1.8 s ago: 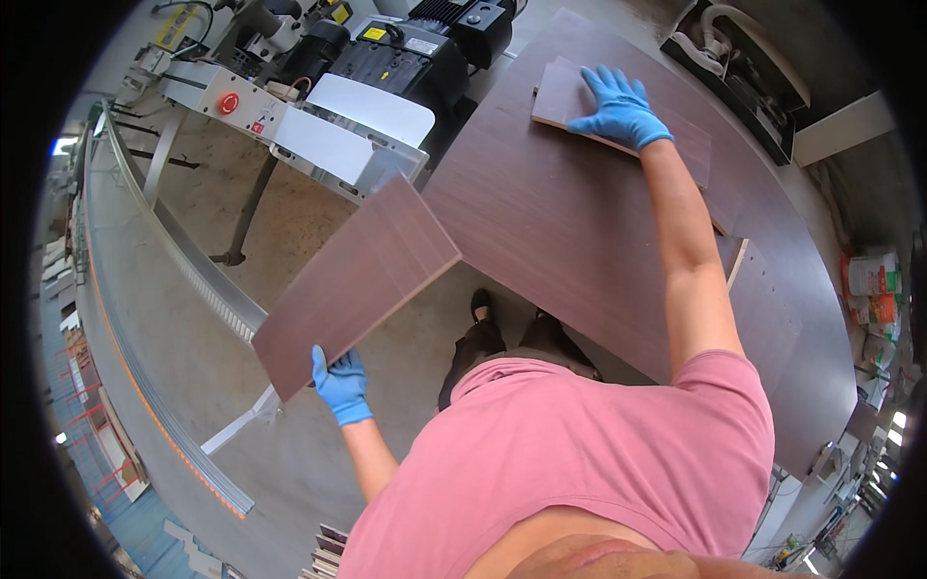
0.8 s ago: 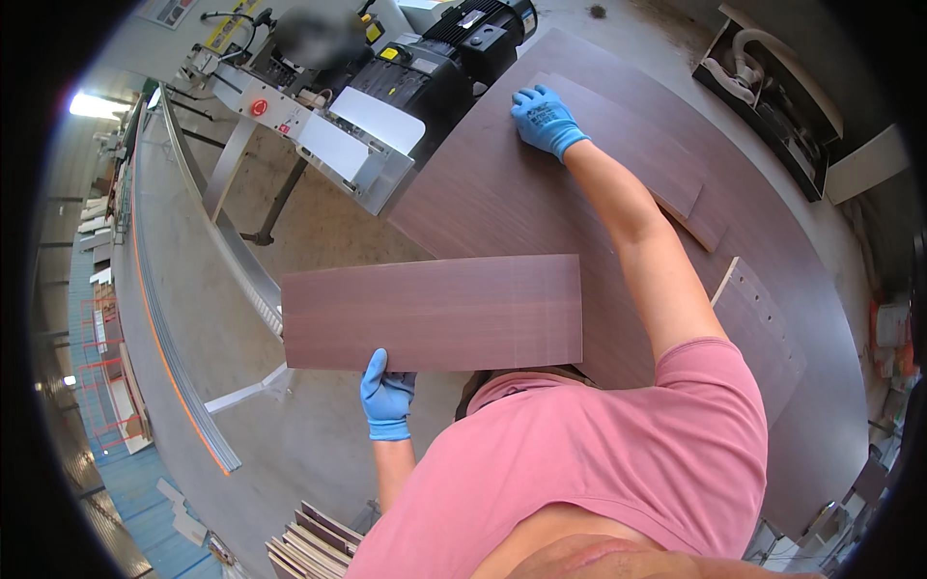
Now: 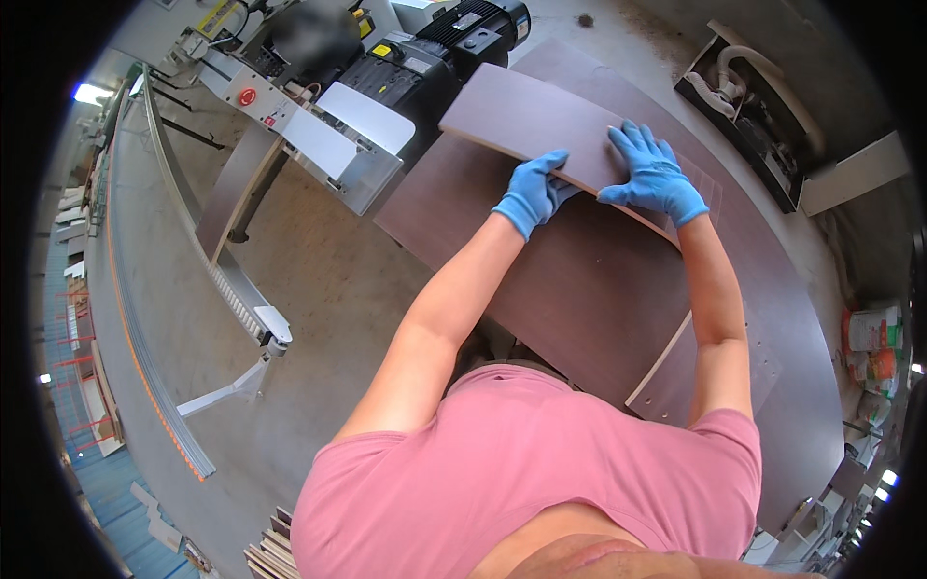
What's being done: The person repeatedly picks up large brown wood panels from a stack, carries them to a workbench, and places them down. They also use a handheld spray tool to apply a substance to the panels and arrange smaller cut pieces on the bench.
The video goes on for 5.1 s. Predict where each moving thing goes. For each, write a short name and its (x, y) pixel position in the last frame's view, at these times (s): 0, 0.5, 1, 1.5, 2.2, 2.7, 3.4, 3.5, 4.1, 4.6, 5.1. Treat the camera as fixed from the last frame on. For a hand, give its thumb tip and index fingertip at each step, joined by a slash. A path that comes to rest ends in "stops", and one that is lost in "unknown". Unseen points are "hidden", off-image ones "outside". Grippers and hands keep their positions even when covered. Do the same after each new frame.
long brown wood panel: (572, 140) (586, 146) (590, 141) (530, 201) (555, 188) hidden hidden hidden hidden hidden hidden
long brown wood panel: (239, 185) (239, 185) (252, 220) (302, 254) (445, 277) (573, 214) (577, 201) stops
short narrow brown panel: (603, 136) (603, 136) (603, 136) (603, 136) (603, 136) (603, 136) (603, 136) (603, 136) (593, 102) (583, 120) (675, 184)
small square brown panel with green sticker: hidden hidden hidden hidden hidden hidden hidden hidden (296, 181) (316, 227) (350, 247)
left hand: (558, 151)/(565, 151) (359, 196)/(389, 200) (262, 230)/(275, 220) (276, 284)/(283, 277) (402, 246)/(409, 233) (540, 193)/(541, 205) (559, 201)/(559, 208) (554, 201)/(555, 210) (283, 185)/(295, 184) (287, 258)/(295, 251) (306, 284)/(319, 267)
right hand: (603, 198)/(613, 131) (616, 199)/(638, 149) (633, 188)/(630, 156) (576, 258)/(573, 222) (606, 222)/(613, 203) (633, 199)/(657, 156) (627, 156)/(645, 114) (627, 155)/(645, 114) (631, 159)/(651, 111) (609, 185)/(644, 133) (676, 239)/(715, 201)

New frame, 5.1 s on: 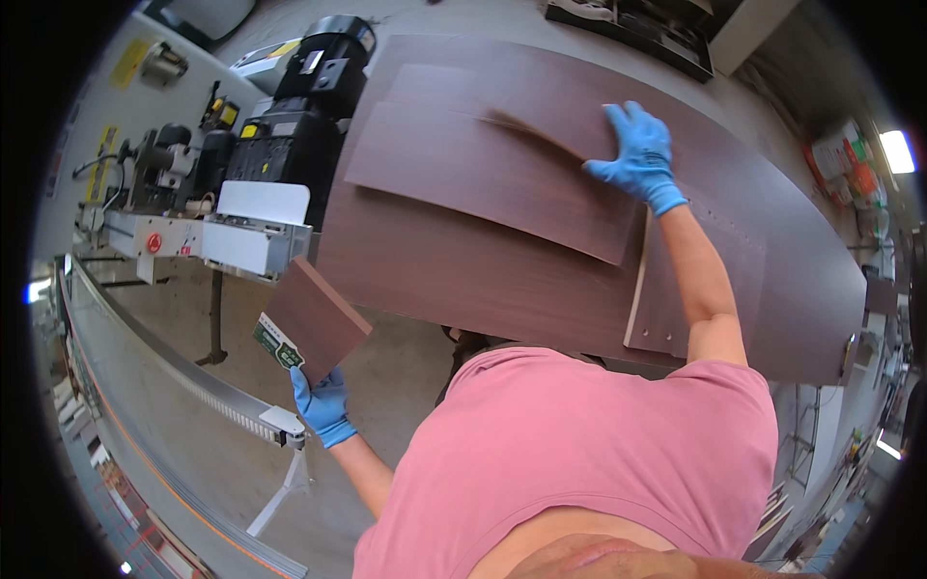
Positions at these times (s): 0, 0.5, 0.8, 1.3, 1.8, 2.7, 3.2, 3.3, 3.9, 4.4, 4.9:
short narrow brown panel: (565, 116) (708, 225) (697, 222) stops
long narrow brown panel with white label: hidden (510, 110) (479, 86) (488, 97) (495, 148) (535, 86) (535, 86) (535, 86) (534, 83) (498, 111) (483, 141)
small square brown panel with green sticker: (311, 321) (363, 265) (349, 297) (300, 320) (240, 283) (341, 367) (407, 171) (414, 157) stops
medium rectangular brown panel: hidden hidden (169, 279) (169, 279) (232, 277) (340, 277) (553, 185) (556, 183) (533, 205) stops
left hand: (293, 373)/(295, 352) (323, 323)/(329, 301) (322, 354)/(323, 334) (291, 373)/(290, 358) (228, 322)/(229, 305) (280, 371)/(284, 348) (346, 163)/(359, 156) (350, 153)/(360, 150) (498, 199)/(448, 152) (497, 188)/(450, 155) (269, 294)/(249, 327)
right hand: (594, 164)/(613, 110) (639, 199)/(666, 166) (534, 125)/(537, 84) (561, 139)/(557, 100) (558, 200)/(555, 157) (491, 166)/(495, 138) (606, 190)/(598, 187) (609, 191)/(602, 191) (555, 118)/(571, 72) (540, 163)/(543, 114) (520, 166)/(527, 113)

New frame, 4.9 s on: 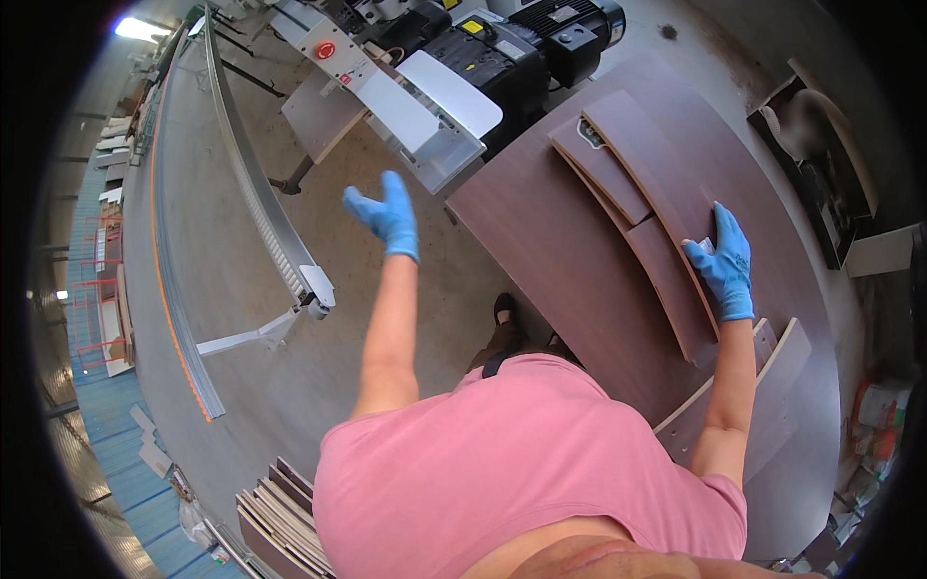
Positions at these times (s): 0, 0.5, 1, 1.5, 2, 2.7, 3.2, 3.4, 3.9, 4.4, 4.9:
short narrow brown panel: (771, 388) (771, 388) (771, 388) (768, 389) (780, 274) (675, 198) (664, 189) (559, 128) stops
long narrow brown panel with white label: (672, 195) (678, 209) (667, 196) (691, 221) (691, 221) hidden hidden hidden hidden hidden hidden
square drilled brown panel with white label: (323, 116) (347, 146) (392, 210) (471, 309) (523, 329) (511, 329) (515, 338) (496, 355) (516, 261) (610, 248) (715, 334)
brown panel with long green sticker: hidden hidden hidden hidden hidden hidden (313, 191) (313, 191) (313, 191) (359, 170) (429, 195)
left hand: (391, 175)/(348, 190) (337, 162)/(348, 158) (356, 236)/(373, 227) (390, 328)/(404, 308) (431, 330)/(443, 306) (420, 334)/(442, 316) (434, 330)/(451, 310) (438, 341)/(447, 314) (342, 208)/(363, 200) (347, 197)/(357, 192) (372, 221)/(384, 212)
right hand: (686, 240)/(719, 202) (689, 249)/(719, 205) (649, 272)/(683, 222) (753, 366)/(789, 381) (750, 305)/(796, 279) (660, 234)/(693, 188) (654, 247)/(689, 211) (601, 282)/(622, 243) (628, 292)/(619, 289) (658, 332)/(652, 326) (710, 376)/(711, 371)

